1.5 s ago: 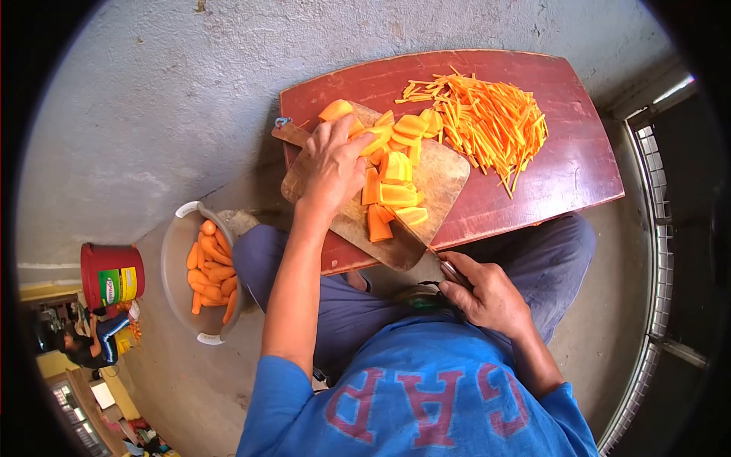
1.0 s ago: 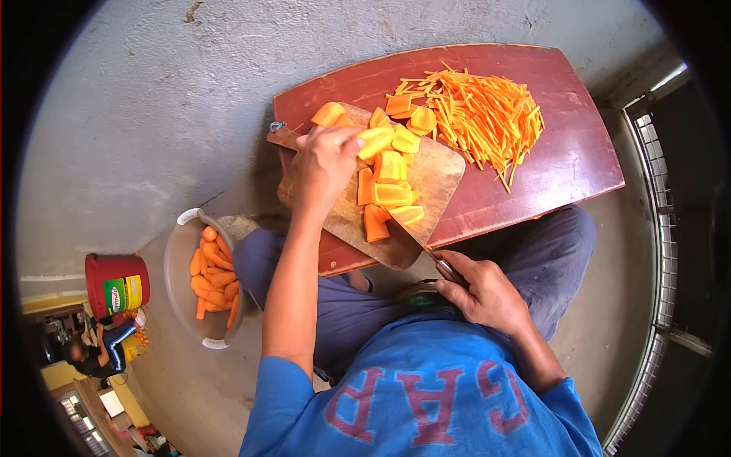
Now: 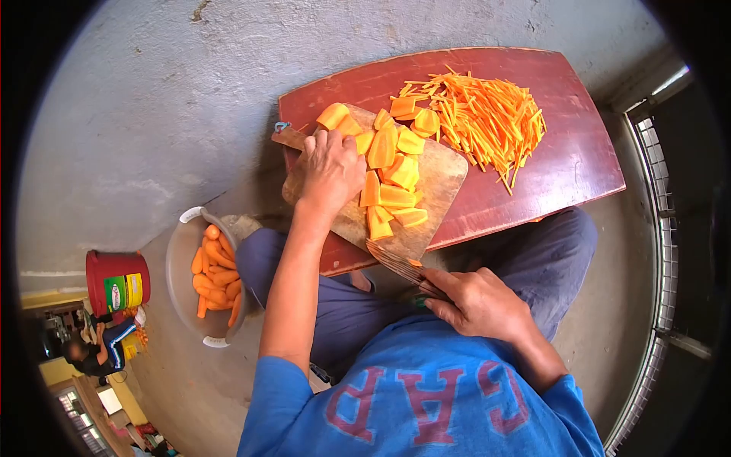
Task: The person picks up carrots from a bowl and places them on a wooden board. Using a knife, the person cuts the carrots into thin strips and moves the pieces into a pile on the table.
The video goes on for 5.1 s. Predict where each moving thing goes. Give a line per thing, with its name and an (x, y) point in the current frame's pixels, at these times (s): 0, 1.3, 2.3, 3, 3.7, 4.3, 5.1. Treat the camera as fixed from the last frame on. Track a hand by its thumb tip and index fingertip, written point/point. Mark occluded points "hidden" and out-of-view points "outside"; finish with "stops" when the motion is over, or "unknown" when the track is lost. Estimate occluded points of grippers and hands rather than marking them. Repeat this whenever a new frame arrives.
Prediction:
cleaver knife: (402, 267) (425, 262) (429, 166) (427, 150) (437, 220) (415, 231) (429, 223)
pair of thin carrot slices: (410, 217) (410, 217) (392, 170) (382, 140) (396, 174) stops
heap of carrot slabs: (386, 145) (385, 146) (386, 131) (379, 119) (378, 126) stops
left hand: (360, 156)/(351, 143) (380, 214)/(369, 182) (383, 187)/(379, 158) (368, 154)/(357, 125) (399, 238)/(388, 210) (396, 238)/(387, 220) (400, 233)/(396, 214)
right hand: (430, 309)/(424, 274) (458, 306)/(452, 271) (469, 165)/(460, 158) (461, 157)/(458, 147) (466, 259)/(460, 225) (445, 273)/(438, 236) (455, 267)/(454, 233)

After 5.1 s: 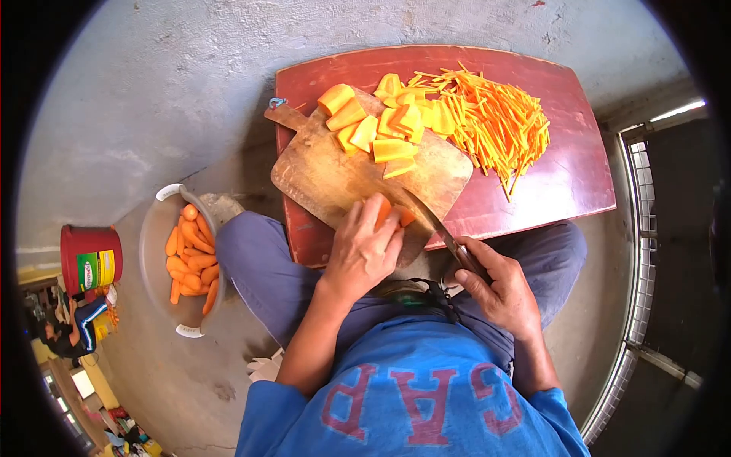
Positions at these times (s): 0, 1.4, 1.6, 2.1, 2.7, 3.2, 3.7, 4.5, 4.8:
cleaver knife: (434, 225) (421, 227) (409, 217) (411, 221) (405, 212) (408, 221) (434, 236) (407, 224) (414, 237)
sliced carrot piece: (391, 214) (380, 208) (376, 206) (378, 207) (378, 208) (377, 207) (382, 213) stops
left hand: (399, 231)/(397, 210) (394, 235)/(402, 217) (395, 236)/(402, 217) (401, 235)/(401, 217) (399, 232)/(401, 213) (395, 230)/(396, 219) (390, 237)/(388, 215) (383, 233)/(387, 217) (385, 236)/(391, 216)
right hand: (457, 273)/(458, 238) (440, 270)/(441, 243) (431, 259)/(432, 234) (429, 263)/(431, 238) (427, 256)/(428, 233) (429, 263)/(435, 249) (462, 265)/(461, 252) (428, 269)/(425, 240) (438, 281)/(434, 248)

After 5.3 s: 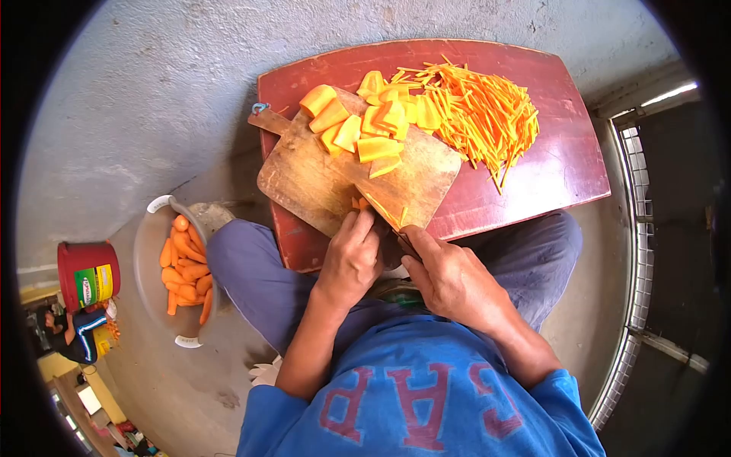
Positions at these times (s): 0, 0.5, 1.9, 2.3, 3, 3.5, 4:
cleaver knife: (386, 215) (395, 229) (389, 237) (383, 235) (377, 214) (370, 216) (380, 221)
right hand: (412, 270)/(409, 241) (414, 273)/(415, 249) (410, 285)/(412, 256) (406, 288)/(405, 250) (396, 258)/(402, 240) (394, 266)/(399, 245) (403, 266)/(402, 239)

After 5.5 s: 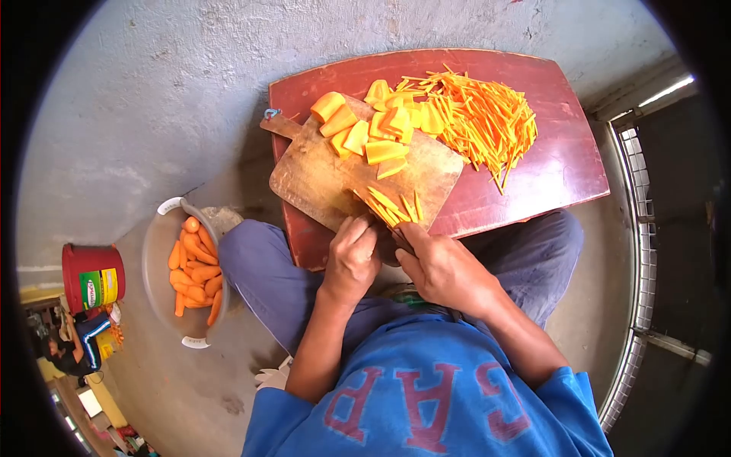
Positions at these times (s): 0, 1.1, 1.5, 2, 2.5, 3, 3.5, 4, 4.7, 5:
cleaver knife: (380, 217) (390, 228) (395, 225) (398, 230) (493, 142) (501, 170) (504, 170) (501, 189) (500, 181) (481, 164)
sliced carrot piece: (392, 208) (393, 211) (394, 207) (397, 206) (477, 169) (475, 173) (475, 173) hidden hidden hidden
left hand: (373, 236)/(383, 225) (368, 237)/(375, 227) (369, 235)/(376, 223) (354, 217)/(353, 208) (383, 227)/(378, 216) (448, 164)/(448, 156) (459, 142)/(460, 132) (479, 152)/(474, 117) (394, 145)/(387, 127) (392, 175)/(383, 143)
right hand: (399, 259)/(404, 242) (412, 270)/(412, 251) (416, 263)/(418, 246) (423, 259)/(423, 249) (503, 153)/(502, 159) (514, 184)/(507, 191) (514, 192)/(510, 190) (511, 222)/(507, 198) (511, 215)/(511, 187) (501, 183)/(493, 163)

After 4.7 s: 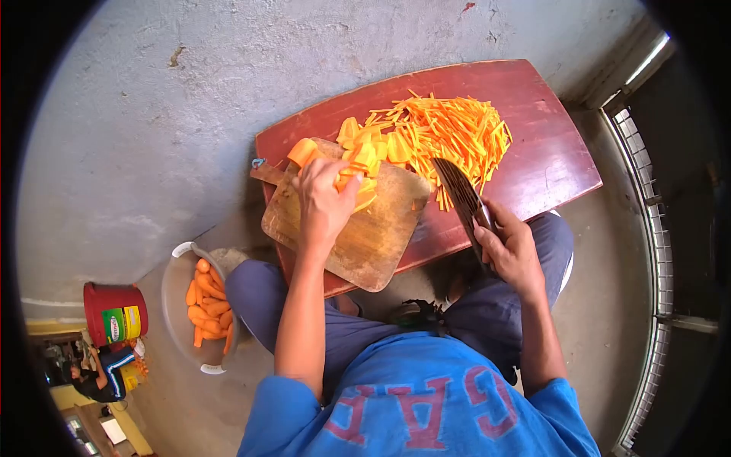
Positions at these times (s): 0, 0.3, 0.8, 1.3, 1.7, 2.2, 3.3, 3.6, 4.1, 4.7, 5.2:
cleaver knife: (463, 199) (439, 186) (419, 215) (407, 221) (376, 212) (375, 235) (377, 249) (374, 249) (367, 238) (376, 251) (372, 250)
sliced carrot piece: (361, 186) (358, 187) (349, 189) (357, 241) (367, 239) stops
pair of thin carrot slices: (364, 201) (364, 201) (363, 194) (323, 216) stops
left hand: (360, 181)/(351, 165) (364, 208)/(351, 180) (364, 205)/(355, 189) (366, 245)/(342, 213) (369, 257)/(360, 233) (370, 257)/(363, 237) (374, 256)/(370, 229) (375, 257)/(369, 230) (373, 255)/(369, 232) stops
right hand: (477, 230)/(477, 202) (459, 202)/(453, 182) (437, 234)/(430, 218) (426, 254)/(426, 235) (398, 245)/(397, 218) (403, 273)/(399, 240) (400, 294)/(397, 261) (399, 295)/(395, 266) (394, 286)/(389, 255) (397, 291)/(395, 263) (394, 290)/(391, 263)

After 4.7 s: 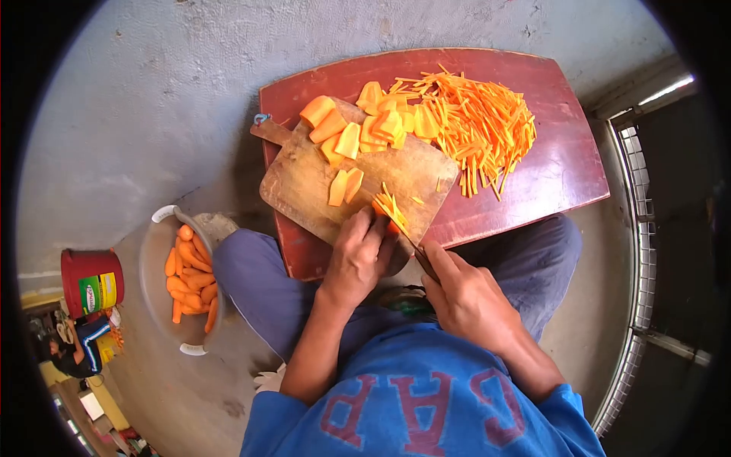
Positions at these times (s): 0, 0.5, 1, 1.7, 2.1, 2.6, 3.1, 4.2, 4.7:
cleaver knife: (405, 234) (399, 233) (388, 218) (391, 225) (395, 230) (397, 230) (406, 232) (404, 239) (394, 225)
left hand: (388, 237)/(387, 212) (387, 234)/(388, 209) (386, 235)/(386, 209) (381, 237)/(386, 216) (378, 241)/(384, 218) (382, 239)/(384, 223) (385, 242)/(380, 220) (388, 238)/(384, 233) (380, 241)/(384, 229)
right hand: (425, 282)/(426, 251) (420, 280)/(421, 250) (413, 269)/(412, 240) (418, 274)/(417, 242) (423, 280)/(418, 244) (419, 273)/(420, 245) (427, 275)/(424, 242) (433, 292)/(429, 249) (421, 272)/(415, 240)

